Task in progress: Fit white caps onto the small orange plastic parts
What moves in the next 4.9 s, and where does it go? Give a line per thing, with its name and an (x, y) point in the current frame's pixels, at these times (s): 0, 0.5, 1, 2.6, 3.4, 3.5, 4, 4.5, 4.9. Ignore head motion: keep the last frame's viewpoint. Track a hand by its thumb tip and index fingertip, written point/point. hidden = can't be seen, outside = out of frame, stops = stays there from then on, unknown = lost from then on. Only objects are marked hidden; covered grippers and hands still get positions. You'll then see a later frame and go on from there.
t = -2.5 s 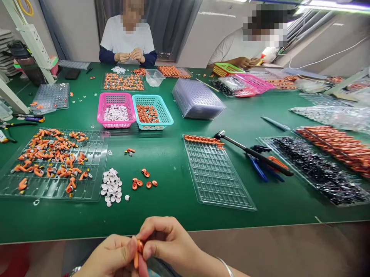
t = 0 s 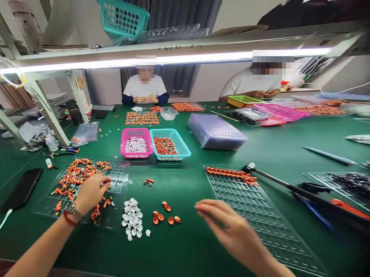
orange plastic earbud body: (149, 182) (151, 181) (166, 246) (170, 255) (171, 258) (170, 259) (171, 260) (190, 247) (180, 247)
left hand: (113, 182)/(114, 184) (146, 182)/(145, 178) (158, 244)/(153, 240) (150, 253)/(159, 260) (147, 255)/(155, 263) (147, 256)/(154, 265) (149, 263)/(149, 275) (146, 232)/(151, 227) (147, 226)/(150, 230)
right hand: (205, 210)/(197, 207) (147, 181)/(146, 181) (164, 249)/(161, 249) (168, 257)/(162, 262) (169, 257)/(164, 265) (168, 260)/(163, 266) (164, 267)/(164, 273) (177, 250)/(180, 260) (168, 250)/(171, 258)

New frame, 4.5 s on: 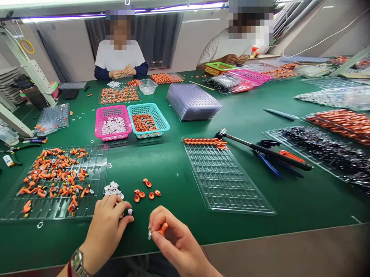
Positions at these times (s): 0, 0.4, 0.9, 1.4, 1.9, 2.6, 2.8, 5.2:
orange plastic earbud body: (161, 229) (152, 229) (146, 219) (152, 222) (152, 250) (147, 243) (147, 243) (135, 250)
small white cap: (130, 212) hidden hidden hidden (131, 230) (134, 242) (135, 242) (132, 259)
left hand: (126, 215)/(130, 210) (126, 210)/(130, 213) (125, 203)/(130, 207) (127, 206)/(131, 212) (136, 236)/(135, 224) (138, 245)/(136, 241) (138, 244)/(137, 241) (134, 248)/(138, 246)
right hand: (152, 230)/(155, 238) (145, 230)/(148, 237) (136, 216)/(139, 224) (143, 220)/(145, 227) (147, 246)/(143, 255) (143, 241)/(144, 250) (143, 240)/(145, 250) (138, 260)/(136, 243)

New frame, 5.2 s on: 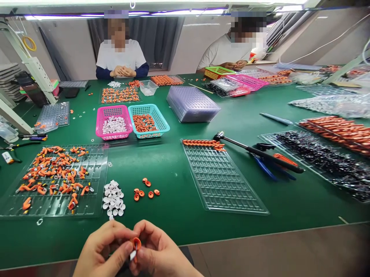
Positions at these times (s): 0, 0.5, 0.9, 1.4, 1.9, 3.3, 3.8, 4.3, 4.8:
orange plastic earbud body: (136, 245) (136, 244) (141, 243) (160, 240) (168, 231) (150, 248) (149, 245) (149, 245) (136, 247)
small white cap: (132, 255) (141, 249) (134, 244) (146, 233) (153, 228) hidden hidden hidden hidden
small orange cap: (136, 198) (136, 198) (136, 198) (136, 198) (137, 193) (137, 246) (135, 245) (134, 245) (132, 244)
right hand: (139, 255)/(136, 240) (137, 251)/(135, 240) (140, 253)/(138, 238) (151, 235)/(153, 244) (156, 227)/(159, 234) (144, 246)/(146, 254) (140, 253)/(142, 249) (133, 248)/(143, 246) (130, 246)/(135, 247)

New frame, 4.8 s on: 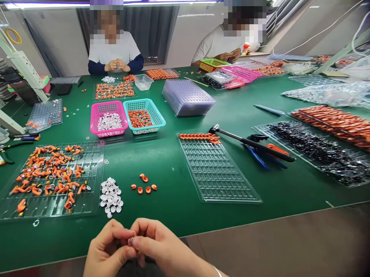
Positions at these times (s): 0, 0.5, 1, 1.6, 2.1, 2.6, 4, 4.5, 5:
orange plastic earbud body: (134, 244) (135, 258) (137, 258) (135, 250) (134, 249) (133, 252) (141, 247) (141, 254) (140, 256)
small orange cap: (129, 242) (129, 243) (128, 241) hidden hidden (128, 241) (134, 248) (133, 245) (129, 248)
left hand: (134, 248)/(133, 239) (130, 250)/(131, 238) (127, 246)/(130, 237) (140, 259)/(136, 244) (136, 253)/(133, 243) (129, 244)/(132, 230) unknown
right hand: (128, 243)/(133, 244) (133, 243)/(133, 247) (133, 241)/(131, 248) (136, 251)/(129, 253) (134, 247)/(128, 246) (137, 260)/(131, 242) (131, 261)/(136, 246) (134, 257)/(136, 250) (146, 247)/(133, 244)

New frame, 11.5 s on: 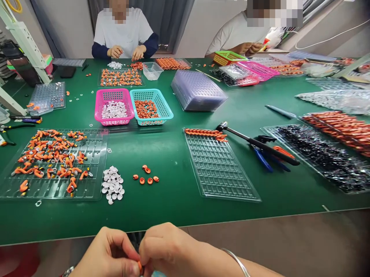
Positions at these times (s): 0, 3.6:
orange plastic earbud body: (140, 267) (136, 235)
left hand: (144, 268)/(136, 267) (137, 222)/(144, 251)
right hand: (142, 248)/outside (138, 242)/(136, 230)

